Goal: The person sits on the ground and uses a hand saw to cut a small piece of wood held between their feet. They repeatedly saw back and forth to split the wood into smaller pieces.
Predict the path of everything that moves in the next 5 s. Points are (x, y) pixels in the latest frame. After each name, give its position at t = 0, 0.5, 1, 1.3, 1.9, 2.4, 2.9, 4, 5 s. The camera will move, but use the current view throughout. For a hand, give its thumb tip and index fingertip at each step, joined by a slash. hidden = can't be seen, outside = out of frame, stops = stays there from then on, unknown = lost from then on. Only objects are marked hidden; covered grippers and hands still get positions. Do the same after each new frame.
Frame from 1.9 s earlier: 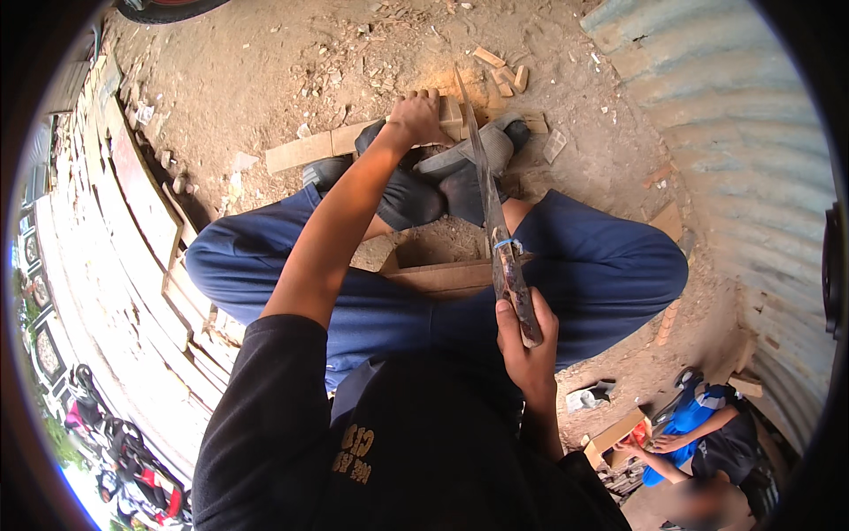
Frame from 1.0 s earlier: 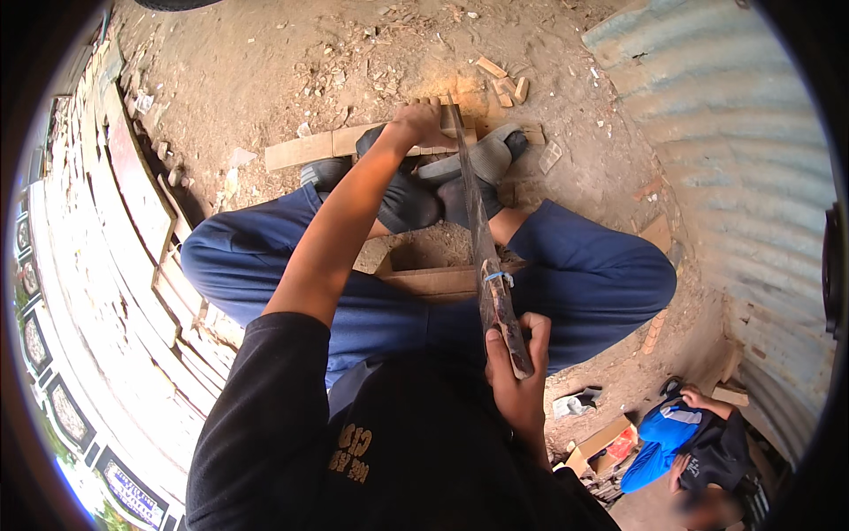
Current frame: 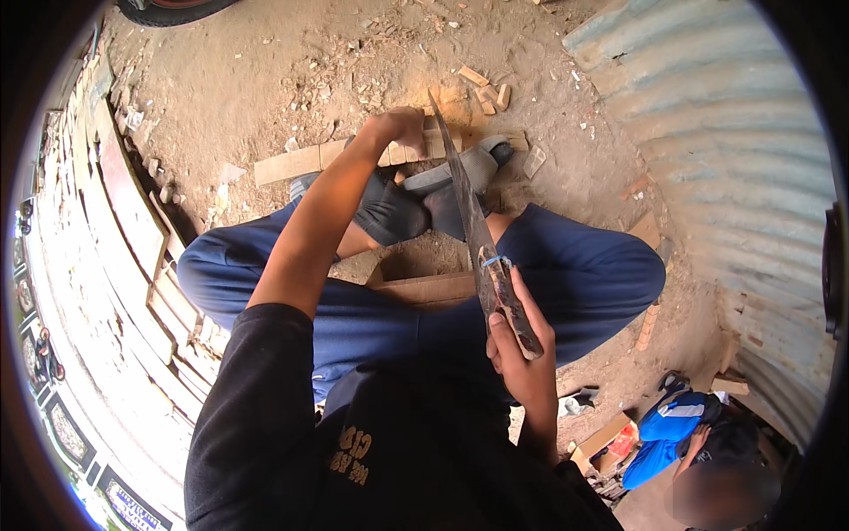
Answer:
hand saw with wooden handle: (483, 243) (482, 256) (477, 234) (479, 251) (481, 265) (465, 231) (475, 255) (480, 267) (476, 273)
left hand: (421, 159)/(413, 134) (434, 166)/(415, 126) (434, 165)/(415, 123) (431, 165)/(419, 123) (432, 166)/(420, 124) (434, 165)/(418, 116) (433, 163)/(415, 112) (425, 111)/(409, 124) (418, 109)/(402, 121)
right hand: (491, 321)/(510, 274) (494, 339)/(512, 289) (495, 322)/(502, 274) (489, 340)/(502, 291) (493, 353)/(504, 304) (476, 315)/(486, 275) (481, 333)/(495, 285) (486, 343)/(500, 292) (480, 358)/(499, 304)

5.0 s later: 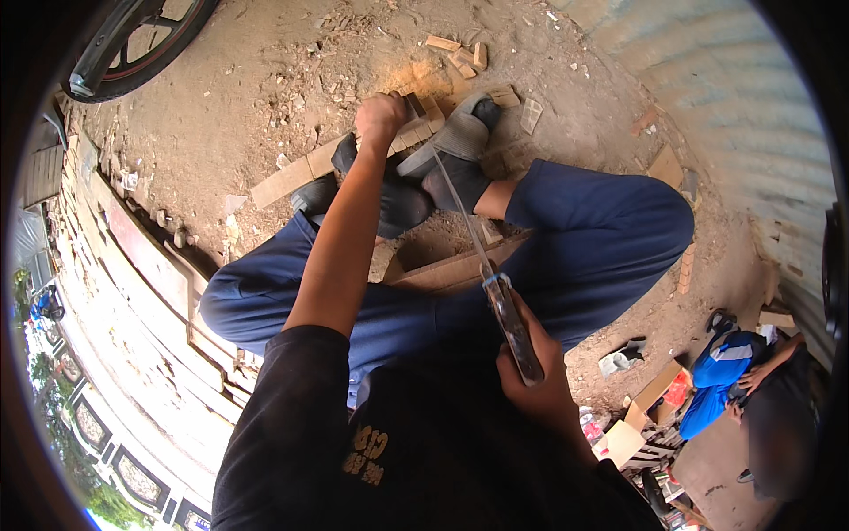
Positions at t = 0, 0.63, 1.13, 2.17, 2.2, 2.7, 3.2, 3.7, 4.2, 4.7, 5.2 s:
hand saw with wooden handle: (480, 254) (471, 233) (476, 237) (466, 206) (459, 195) (445, 168) (454, 191) (432, 132) (443, 166) (442, 161) (427, 131)
left hand: (393, 92)/(383, 108) (389, 93)/(378, 108) (392, 93)/(379, 108) (392, 96)/(380, 112) (393, 97)/(381, 113) (392, 92)/(381, 108) (394, 93)/(381, 109) (393, 97)/(380, 112) (391, 99)/(380, 116) (392, 97)/(384, 112) (414, 152)/(391, 98)
right hand: (499, 342)/(510, 282) (494, 324)/(502, 261) (493, 322)/(502, 258) (480, 286)/(489, 233) (478, 275)/(485, 223) (462, 246)/(470, 195) (464, 256)/(471, 207) (452, 216)/(454, 170) (459, 228)/(461, 178) (465, 218)/(462, 173) (448, 191)/(444, 152)

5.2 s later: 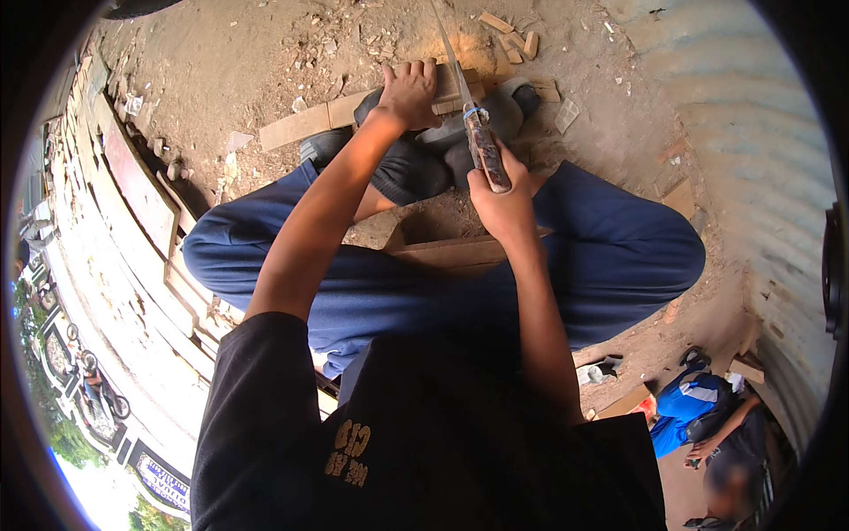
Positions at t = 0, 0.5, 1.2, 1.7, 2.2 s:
hand saw with wooden handle: (468, 104) (476, 124) (495, 206) (507, 242) (497, 201)
left hand: (441, 123)/(429, 63) (454, 105)/(431, 70) stops
right hand: (477, 171)/(481, 130) (494, 205)/(491, 176) (510, 308)/(520, 254) (515, 330)/(526, 275) (509, 305)/(523, 244)

